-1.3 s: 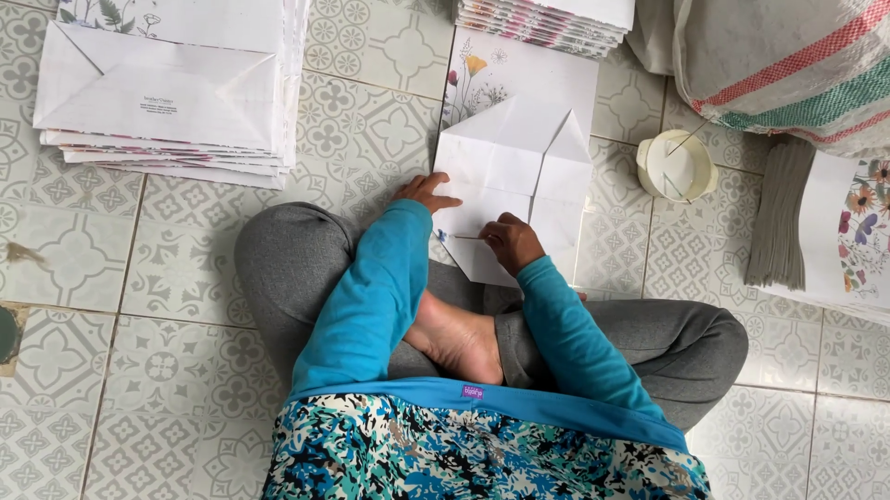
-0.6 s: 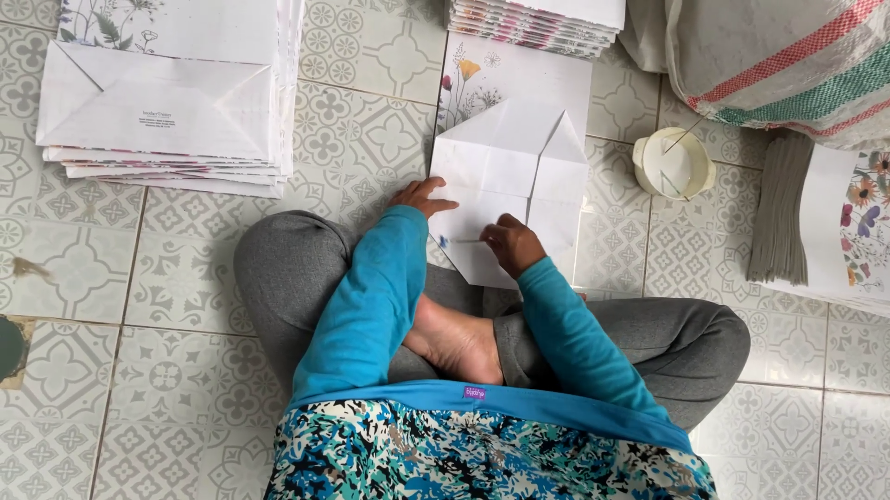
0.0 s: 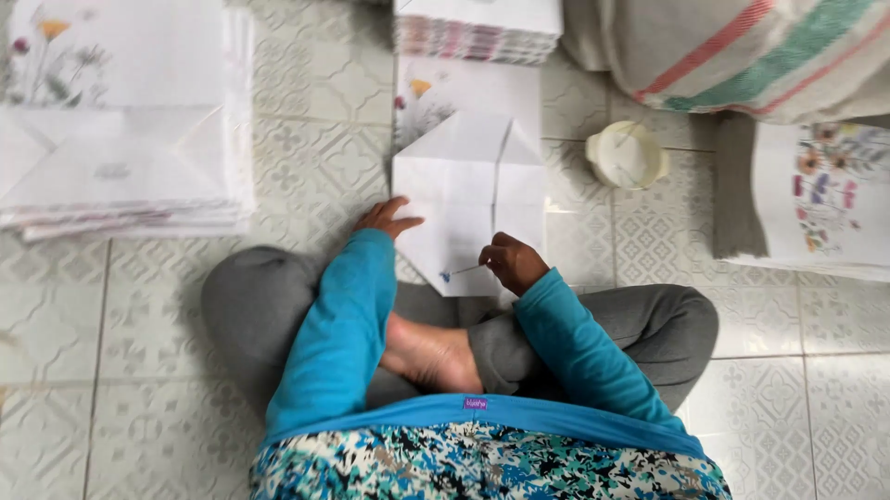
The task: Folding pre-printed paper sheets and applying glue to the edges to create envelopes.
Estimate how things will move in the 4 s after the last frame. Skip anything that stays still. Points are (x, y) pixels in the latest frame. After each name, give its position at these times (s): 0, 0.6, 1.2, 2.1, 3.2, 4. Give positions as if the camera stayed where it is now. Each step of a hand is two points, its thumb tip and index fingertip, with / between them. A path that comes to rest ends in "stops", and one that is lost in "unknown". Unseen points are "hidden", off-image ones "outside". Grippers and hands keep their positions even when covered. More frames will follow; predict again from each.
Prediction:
white floral paper bag: (467, 169) (457, 166) (467, 170) (462, 169) (469, 147) (467, 148)
thin glue brush with blue tip: (474, 267) (640, 178) (639, 191) stops
left hand: (388, 237)/(410, 220) (396, 213)/(403, 202) (402, 201)/(424, 174) (433, 200)/(444, 172) (432, 223)/(445, 190) (428, 235)/(436, 200)
right hand: (490, 264)/(484, 263) (633, 185)/(641, 166) (537, 204)/(519, 168) (510, 200)/(505, 182) (447, 228)/(454, 192) (469, 204)/(491, 169)

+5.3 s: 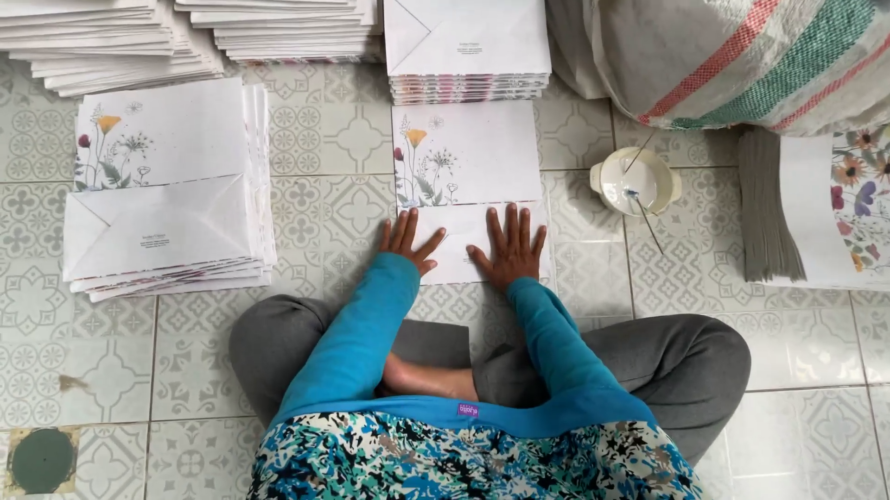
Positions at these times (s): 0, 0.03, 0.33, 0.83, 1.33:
right hand: (469, 247)/(491, 209) (469, 247)/(491, 209) (469, 248)/(492, 210) (470, 243)/(488, 209) (541, 222)/(557, 187)

